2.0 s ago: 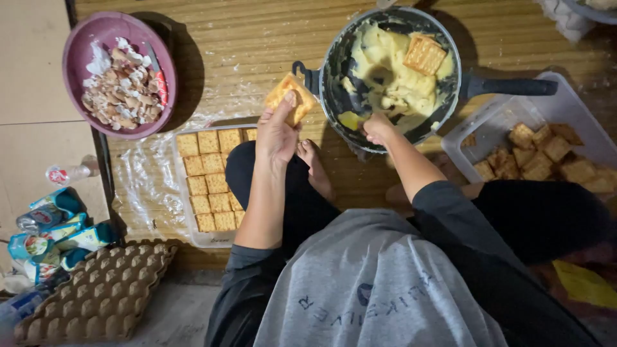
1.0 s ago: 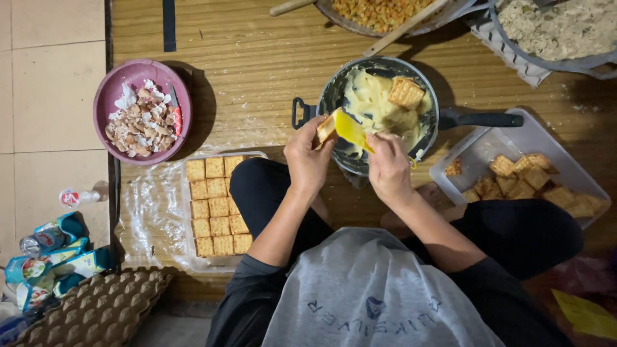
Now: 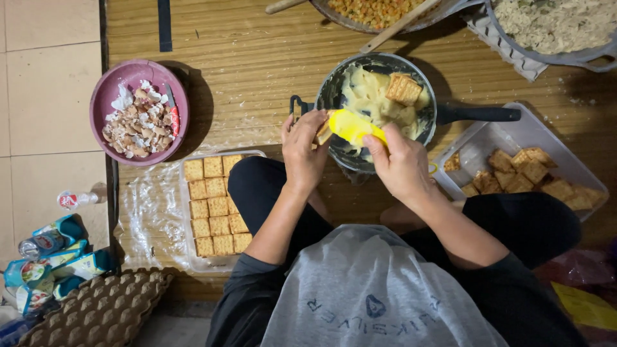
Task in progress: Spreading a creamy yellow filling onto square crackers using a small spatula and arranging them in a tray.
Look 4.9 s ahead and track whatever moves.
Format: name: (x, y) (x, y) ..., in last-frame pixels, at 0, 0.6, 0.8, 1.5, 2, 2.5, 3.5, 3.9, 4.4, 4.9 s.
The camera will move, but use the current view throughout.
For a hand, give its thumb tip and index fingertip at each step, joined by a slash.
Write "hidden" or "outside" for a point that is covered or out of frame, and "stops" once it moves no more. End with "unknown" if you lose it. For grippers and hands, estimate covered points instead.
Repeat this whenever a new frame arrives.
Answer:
yellow spatula: (356, 128) (369, 119) (368, 119) (367, 124) (419, 147) (452, 137) (384, 121) (388, 123) (398, 112) (364, 141)
filled cracker sandwich: (324, 131) (330, 131) (331, 130) (334, 128) (321, 131) (319, 130) (343, 151) (349, 152) (344, 142) (338, 133)
left hand: (333, 129)/(326, 116) (338, 133)/(330, 122) (339, 134)/(331, 118) (337, 132)/(335, 120) (324, 134)/(316, 126) (304, 124)/(315, 119) (349, 168)/(340, 139) (354, 164)/(349, 143) (352, 148)/(347, 133) (343, 136)/(339, 122)
right hand: (368, 140)/(381, 141) (380, 130)/(390, 138) (377, 131)/(386, 140) (377, 133)/(389, 143) (428, 150)/(435, 157) (462, 139)/(478, 147) (359, 165)/(378, 126) (367, 163)/(384, 131) (374, 151)/(404, 122) (378, 157)/(386, 152)

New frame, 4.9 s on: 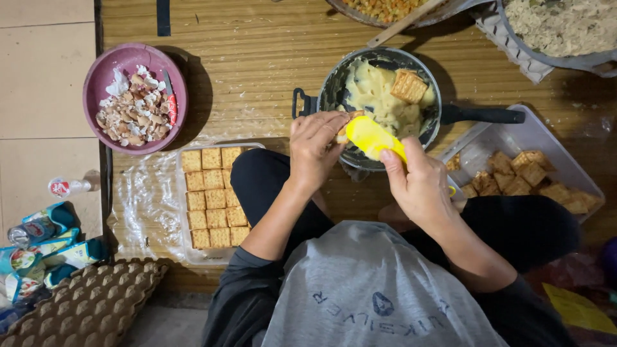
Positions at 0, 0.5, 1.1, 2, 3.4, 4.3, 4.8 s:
yellow spatula: (373, 138) (400, 118) (429, 148) (409, 120) (402, 139) (403, 142) (455, 117)
filled cracker sandwich: (347, 129) (358, 134) (344, 126) (296, 132) (251, 161) (245, 162) hidden
left hand: (352, 132)/(349, 117) (360, 138)/(357, 126) (355, 139)/(337, 120) (307, 143)/(295, 126) (253, 169)/(257, 167) (256, 175)/(258, 176) (319, 96)/(317, 95)
right hand: (387, 155)/(395, 150) (408, 133)/(421, 133) (439, 151)/(448, 159) (423, 132)/(437, 139) (410, 147)/(422, 153) (411, 152)/(419, 149) (464, 131)/(467, 137)

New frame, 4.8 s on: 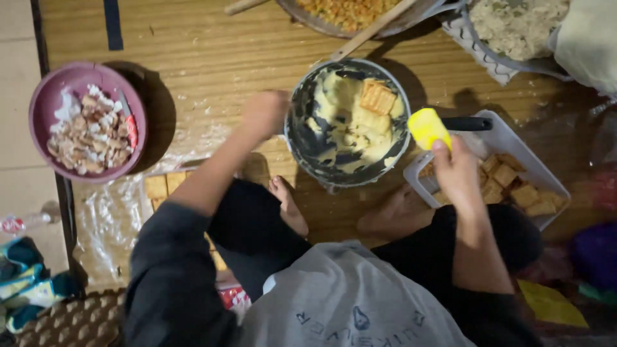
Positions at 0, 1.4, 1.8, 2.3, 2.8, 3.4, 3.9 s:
yellow spatula: (428, 129) (401, 116) (376, 119) (331, 128) (346, 128) (346, 150) (369, 158)
square cracker: (378, 97) (324, 102) (290, 130) (269, 131) (289, 137) (320, 138) (322, 138)
left hand: (287, 109)/(285, 107) (322, 105)/(318, 100) (284, 128)/(282, 130) (259, 127)/(256, 126) (276, 138)/(279, 130) (303, 132)/(314, 128) (297, 133)/(311, 130)
right hand: (438, 144)/(441, 148) (415, 123)/(417, 120) (380, 122)/(388, 122) (339, 129)/(344, 134) (354, 137)/(359, 133) (357, 159)/(353, 148) (400, 169)/(390, 159)

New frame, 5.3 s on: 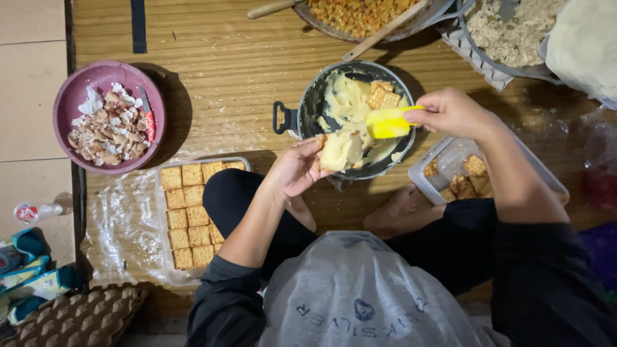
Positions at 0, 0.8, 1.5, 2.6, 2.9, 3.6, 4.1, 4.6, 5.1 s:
yellow spatula: (389, 122) (357, 138) (367, 150) (359, 139) (359, 139) (359, 139) hidden hidden hidden
square cracker: (339, 152) (333, 142) (332, 145) (308, 123) (308, 118) (327, 129) (325, 133) (332, 129) (334, 132)
square cracker: (384, 99) (384, 99) (384, 99) (384, 99) (377, 89) (379, 111) (346, 130) (339, 137) (337, 139)
left hand: (318, 138)/(331, 138) (311, 135)/(326, 131) (308, 134)/(325, 134) (282, 117)/(297, 116) (283, 114)/(298, 112) (305, 126)/(318, 126) (302, 115)/(329, 120) (344, 146)/(331, 120) (339, 148)/(329, 130)
right hand: (410, 118)/(422, 128) (372, 139)/(371, 136) (375, 140)/(374, 140) (381, 117)/(378, 116) (374, 94)/(385, 83) (388, 117)/(388, 111) (358, 136)/(362, 131) (343, 151)/(345, 118) (339, 150)/(347, 129)

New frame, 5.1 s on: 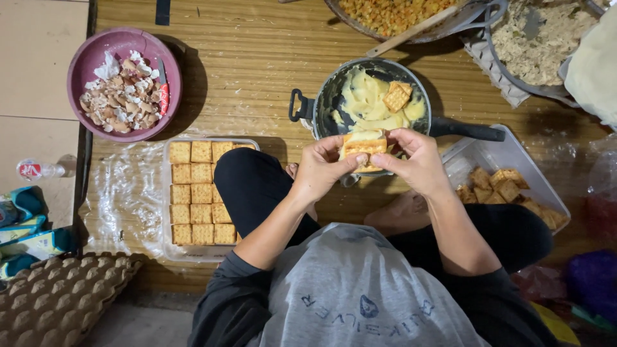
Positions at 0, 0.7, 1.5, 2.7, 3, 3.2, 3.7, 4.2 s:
yellow spatula: hidden hidden (370, 149) (390, 137) (393, 140) (385, 147) (380, 137) (369, 138)
square cracker: (363, 144) (363, 145) (339, 130) (352, 133) (349, 132) (344, 131) (350, 135) (349, 142)
square cracker: (365, 151) (366, 151) (340, 131) (354, 136) (350, 135) (344, 135) (351, 139) (350, 145)
left hand: (367, 161)/(358, 141) (365, 156)/(357, 142) (350, 135)/(340, 131) (360, 142)/(351, 126) (356, 144)/(347, 129) (351, 143)/(340, 127) (358, 144)/(350, 129) (357, 148)/(353, 131)
right hand: (367, 163)/(377, 143) (369, 162)/(376, 144) (391, 155)/(394, 151) (403, 150)/(405, 156) (409, 164)/(421, 131) (403, 169)/(411, 147) (388, 150)/(393, 146) (382, 151)/(392, 153)

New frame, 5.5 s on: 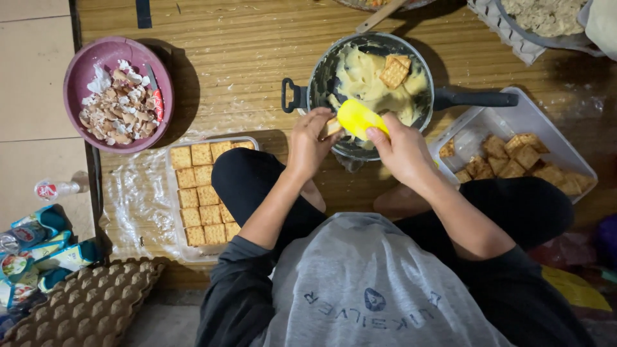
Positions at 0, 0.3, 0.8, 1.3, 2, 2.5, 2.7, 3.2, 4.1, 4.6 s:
yellow spatula: (360, 119) (363, 119) (371, 117) (410, 133) (363, 119) (392, 112) (410, 122) (420, 119) (370, 116) (390, 111)
square cracker: (333, 126) (336, 127) (340, 128) (333, 124) (338, 125) (350, 120) (341, 117) (340, 119) (341, 123) (356, 117)
square cracker: (335, 129) (338, 130) (342, 131) (333, 121) (340, 128) (352, 124) (342, 121) (340, 116) (342, 126) (358, 120)
left hand: (344, 135)/(334, 110) (345, 134)/(337, 114) (346, 135)/(341, 120) (346, 125)/(333, 115) (352, 134)/(348, 116) (358, 132)/(350, 115) (351, 129)/(338, 114) (356, 130)/(339, 107) (356, 132)/(348, 117) (366, 127)/(358, 113)
right hand: (374, 129)/(386, 132) (371, 132)/(383, 134) (379, 130)/(390, 131) (417, 139)/(423, 148) (377, 129)/(389, 132) (400, 121)/(411, 125) (415, 128)/(422, 136) (430, 126)/(439, 130) (380, 122)/(390, 132) (400, 121)/(407, 127)

